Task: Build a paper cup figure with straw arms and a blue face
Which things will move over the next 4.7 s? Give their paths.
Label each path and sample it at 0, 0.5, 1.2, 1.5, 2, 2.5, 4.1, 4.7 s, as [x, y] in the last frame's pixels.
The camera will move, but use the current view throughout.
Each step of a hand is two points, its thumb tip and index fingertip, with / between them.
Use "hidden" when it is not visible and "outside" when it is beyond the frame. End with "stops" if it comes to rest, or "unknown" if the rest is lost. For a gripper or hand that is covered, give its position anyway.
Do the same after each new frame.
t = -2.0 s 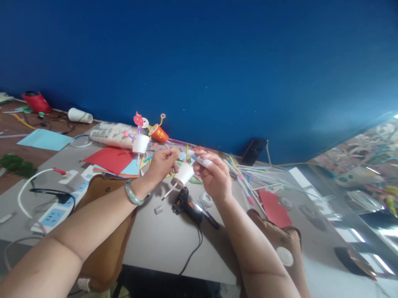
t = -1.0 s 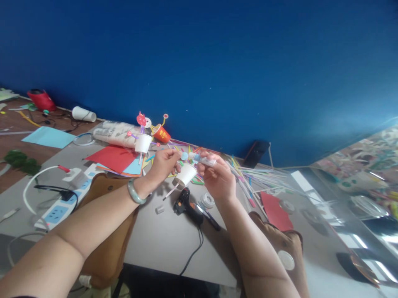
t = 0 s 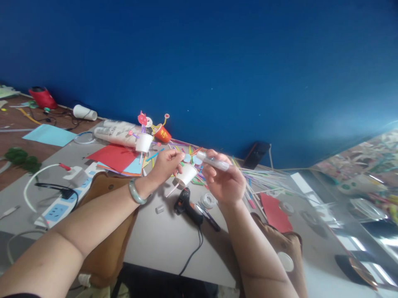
clear glue bottle: [214, 162] [207, 163] [200, 169] [198, 170] [208, 174] [201, 170] [279, 134] hidden
right hand: [223, 161]/[216, 158] [215, 162]/[208, 162] [193, 171]/[194, 164] [192, 172]/[192, 165] [200, 173]/[202, 167] [196, 170]/[196, 165] [281, 139]/[269, 131] unknown

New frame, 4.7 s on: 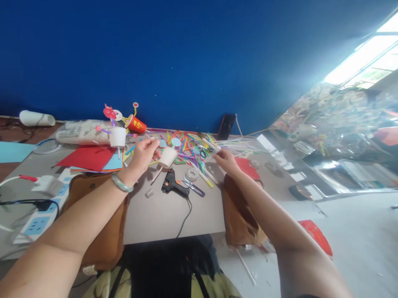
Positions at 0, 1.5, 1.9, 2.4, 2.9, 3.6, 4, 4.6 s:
clear glue bottle: hidden [153, 147] [151, 146] [155, 149] [153, 149] [152, 150] [152, 152] [131, 179]
small clear glue cap: [149, 194] [149, 194] [153, 177] [160, 149] [157, 149] [155, 150] hidden hidden
small light blue paper circle: hidden [151, 136] [151, 135] [152, 136] [152, 137] [153, 139] [149, 135] [143, 129]
left hand: [161, 140]/[160, 144] [151, 134]/[150, 138] [150, 133]/[149, 136] [151, 134]/[152, 139] stops

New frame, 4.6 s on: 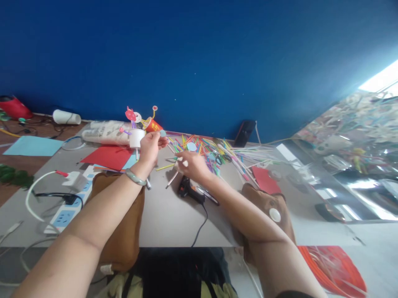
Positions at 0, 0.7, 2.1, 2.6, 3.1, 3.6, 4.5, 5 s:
white paper cup figure with blue face: [183, 164] [183, 164] [184, 148] [188, 146] [191, 149] [182, 143] [179, 152] [180, 164]
small light blue paper circle: [162, 133] [159, 131] [167, 131] [167, 125] [192, 144] [191, 145] [190, 149] [191, 151]
left hand: [162, 129]/[161, 134] [158, 127]/[158, 132] [167, 125]/[166, 131] [166, 118]/[165, 125] [191, 147]/[191, 155] [188, 149]/[188, 157] [190, 142]/[189, 150] [189, 144]/[188, 150]
right hand: [180, 162]/[174, 157] [200, 167]/[198, 168] [199, 144]/[200, 140] [211, 137]/[213, 128] [210, 139]/[213, 130] [205, 140]/[208, 135] [194, 146]/[196, 144] [191, 151]/[191, 151]

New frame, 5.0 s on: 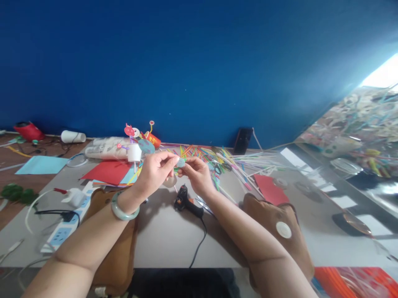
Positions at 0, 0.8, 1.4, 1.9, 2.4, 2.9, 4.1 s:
white paper cup figure with blue face: [168, 177] [167, 181] [168, 179] [170, 178] [170, 175] [173, 175] [183, 161]
left hand: [178, 157]/[179, 163] [177, 157]/[178, 163] [177, 160]/[179, 163] [178, 160]/[179, 163] [173, 154]/[172, 161] [178, 158]/[176, 164] [178, 160]/[169, 172]

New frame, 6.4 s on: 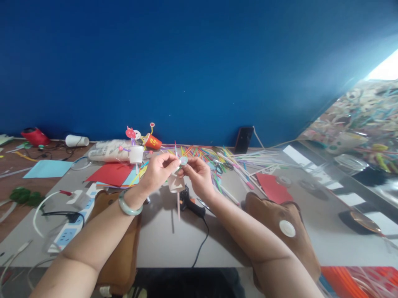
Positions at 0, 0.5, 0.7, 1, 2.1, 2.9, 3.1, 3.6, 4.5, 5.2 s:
white paper cup figure with blue face: [177, 181] [176, 177] [176, 177] [176, 179] [183, 159] [178, 160] [177, 161] [176, 160] stops
small light blue paper circle: [183, 161] [184, 163] [184, 163] [184, 164] [213, 146] [203, 150] [202, 151] [201, 152] [202, 151] [199, 149]
left hand: [181, 161]/[179, 165] [181, 161]/[180, 166] [181, 161]/[179, 166] [181, 160]/[180, 164] [182, 157]/[188, 156] [183, 162]/[178, 153] [181, 165]/[176, 152] [177, 162]/[175, 148] [179, 163]/[177, 150] [176, 159]/[174, 149]
right hand: [182, 164]/[184, 163] [181, 166]/[185, 164] [182, 164]/[185, 165] [185, 160]/[188, 164] [212, 144]/[211, 150] [202, 148]/[201, 152] [201, 149]/[200, 153] [197, 153]/[199, 152] [201, 150]/[203, 157] [198, 151]/[201, 146]

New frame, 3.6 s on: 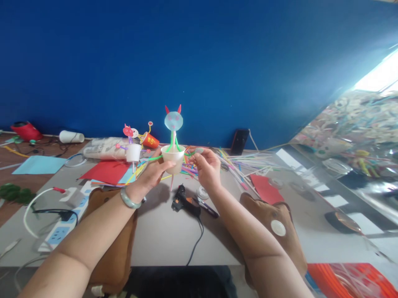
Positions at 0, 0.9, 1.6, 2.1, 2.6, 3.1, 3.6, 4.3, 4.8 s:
white paper cup figure with blue face: [173, 159] [175, 160] [172, 158] [173, 157] [171, 156] [174, 159] [177, 159] [186, 153] [183, 155]
left hand: [175, 161]/[173, 147] [176, 162]/[175, 149] [174, 159]/[172, 148] [175, 158]/[178, 155] [174, 154]/[175, 152] [176, 157]/[177, 153] [180, 160]/[181, 153] [161, 143]/[161, 144] [160, 142]/[158, 148]
right hand: [195, 153]/[197, 152] [199, 150]/[201, 157] [196, 151]/[198, 146] [174, 166]/[175, 160] [189, 155]/[192, 154] [198, 149]/[199, 157] [174, 167]/[176, 161] [182, 159]/[184, 153] [179, 162]/[184, 157]

